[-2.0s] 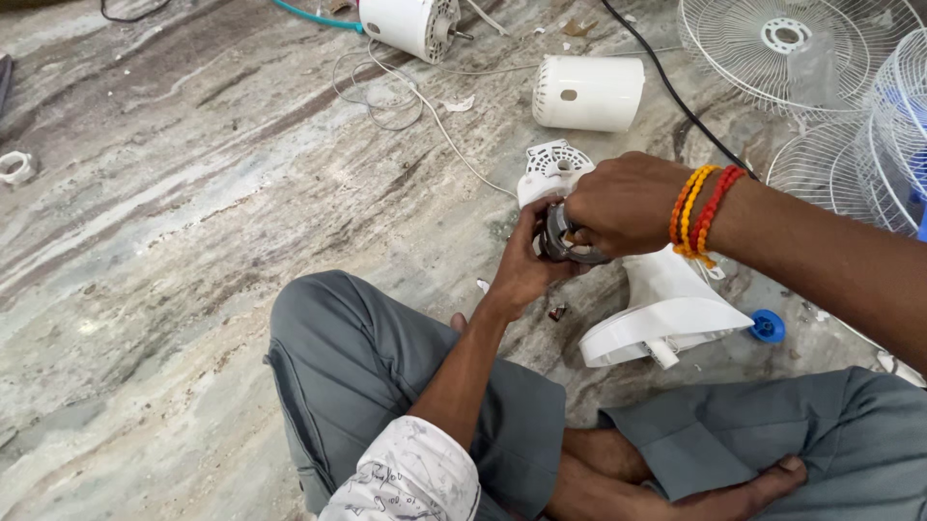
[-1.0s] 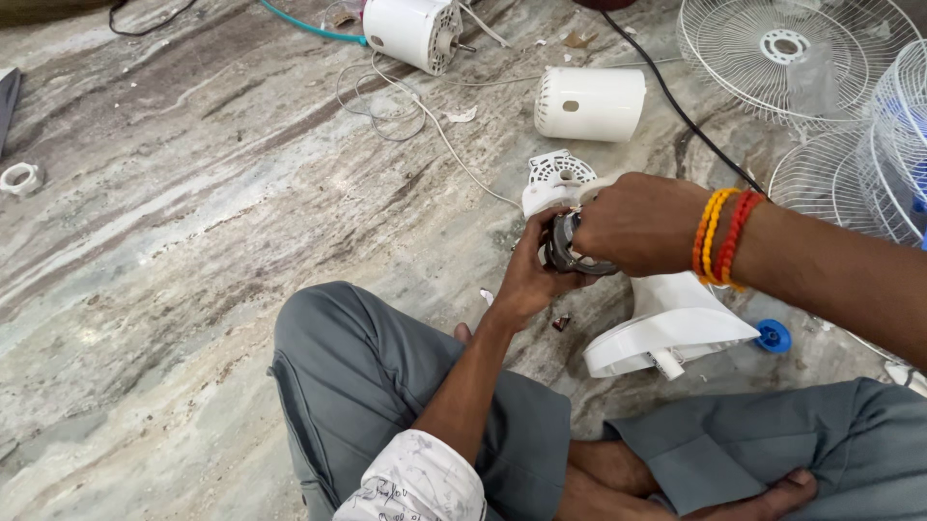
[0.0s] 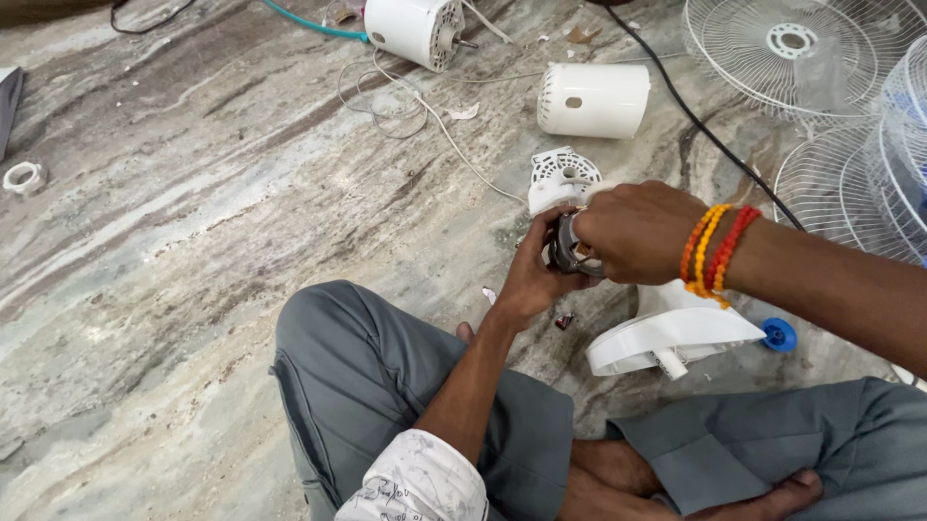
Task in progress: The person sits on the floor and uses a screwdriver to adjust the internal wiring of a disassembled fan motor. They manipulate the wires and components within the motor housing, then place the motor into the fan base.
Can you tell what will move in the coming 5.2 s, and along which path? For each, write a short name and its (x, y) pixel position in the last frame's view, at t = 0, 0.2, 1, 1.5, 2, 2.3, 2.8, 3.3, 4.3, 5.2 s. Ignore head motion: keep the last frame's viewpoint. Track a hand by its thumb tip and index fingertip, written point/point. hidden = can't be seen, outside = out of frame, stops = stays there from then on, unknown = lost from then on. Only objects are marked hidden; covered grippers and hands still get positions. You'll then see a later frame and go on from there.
right hand: (620, 258)/(619, 251) (618, 260)/(616, 253) (622, 256)/(601, 245) (607, 255)/(612, 246) (617, 254)/(617, 250) (616, 259)/(621, 251) (618, 254)/(613, 243) (622, 244)/(630, 241) (611, 250)/(619, 242) (607, 250)/(621, 243)

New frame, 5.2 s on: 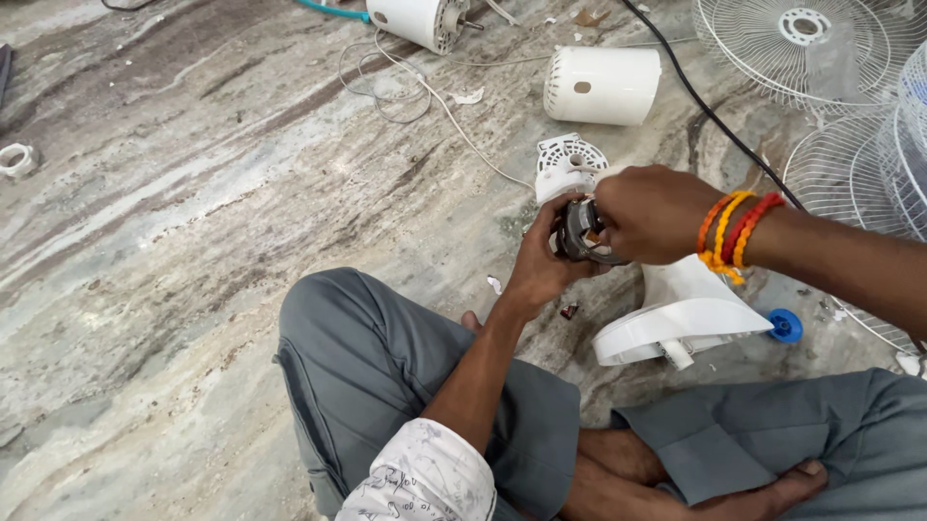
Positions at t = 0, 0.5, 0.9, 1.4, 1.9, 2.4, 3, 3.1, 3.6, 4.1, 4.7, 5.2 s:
right hand: (620, 241)/(634, 233) (641, 228)/(632, 227) (635, 232)/(639, 229) (631, 233)/(630, 230) (617, 230)/(629, 223) (627, 230)/(613, 227) (614, 236)/(632, 223) (623, 248)/(629, 221) (640, 238)/(640, 239) (612, 253)/(629, 229) (637, 236)/(636, 232) (622, 249)/(614, 221)

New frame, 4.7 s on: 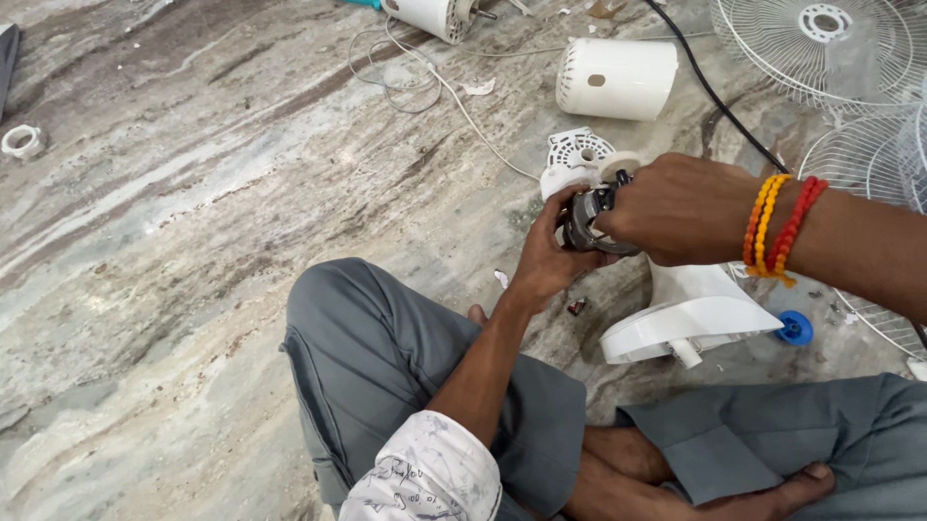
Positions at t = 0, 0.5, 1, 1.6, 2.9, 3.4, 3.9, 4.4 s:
right hand: (647, 228)/(646, 225) (631, 241)/(624, 212) (643, 235)/(653, 225) (645, 239)/(649, 232) (645, 231)/(651, 228) (653, 236)/(635, 228) (639, 224)/(640, 219) (647, 237)/(632, 222)

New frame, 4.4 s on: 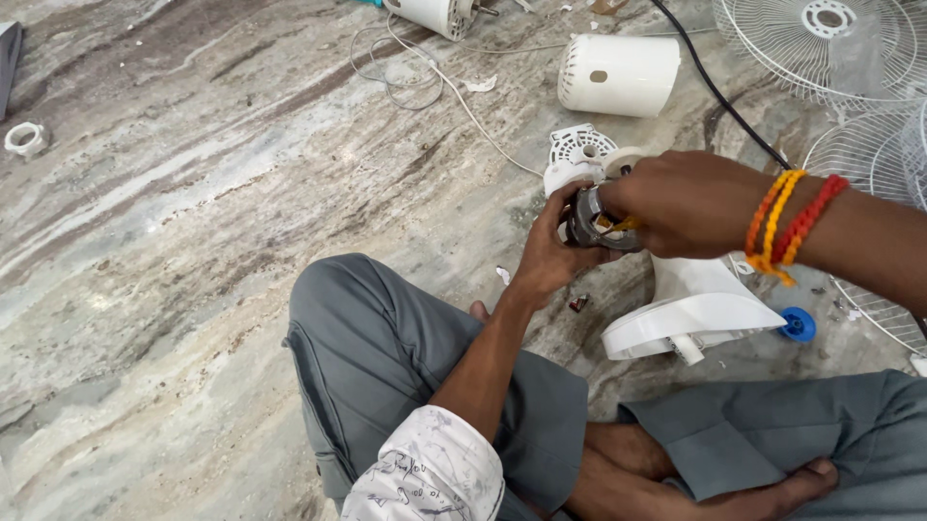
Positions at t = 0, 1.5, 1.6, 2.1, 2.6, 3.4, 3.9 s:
right hand: (647, 237)/(632, 222) (648, 221)/(649, 212) (646, 221)/(644, 214) (663, 212)/(633, 213) (654, 217)/(640, 215) (635, 222)/(650, 226) (661, 222)/(641, 220)

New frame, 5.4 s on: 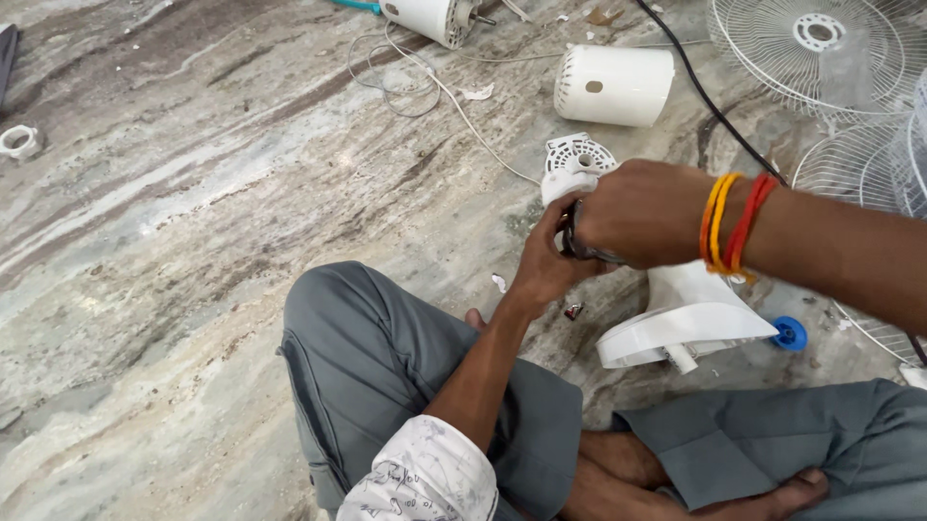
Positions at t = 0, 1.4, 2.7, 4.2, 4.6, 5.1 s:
dark metal fan motor: (582, 232) (600, 229) stops
right hand: (619, 234)/(622, 238) (634, 230)/(650, 228) (659, 229)/(622, 232) (631, 228)/(660, 242) (659, 237)/(651, 231) (627, 235)/(653, 226)

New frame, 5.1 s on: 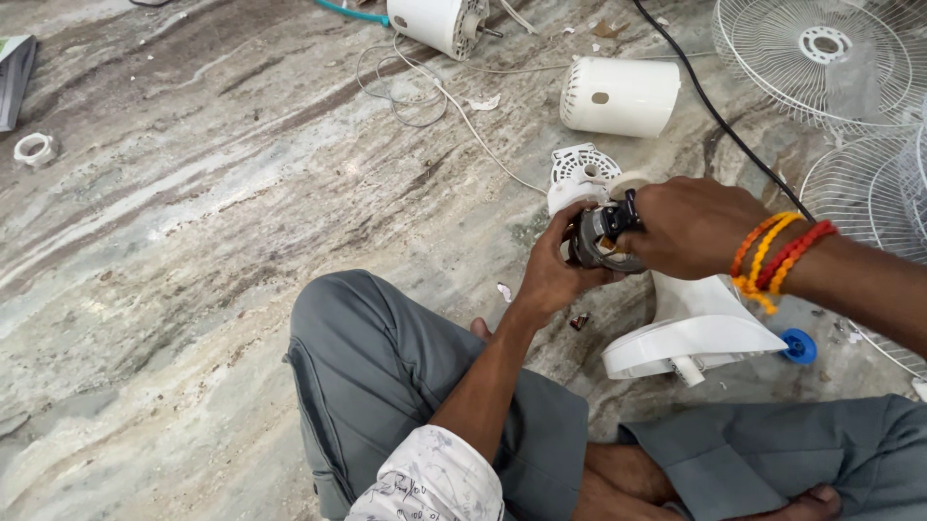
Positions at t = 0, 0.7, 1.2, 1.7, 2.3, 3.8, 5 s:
right hand: (632, 247)/(659, 238) (637, 253)/(649, 233) (675, 245)/(645, 239) (650, 246)/(655, 238) (653, 272)/(636, 245) (661, 246)/(636, 238) (660, 256)/(648, 245)

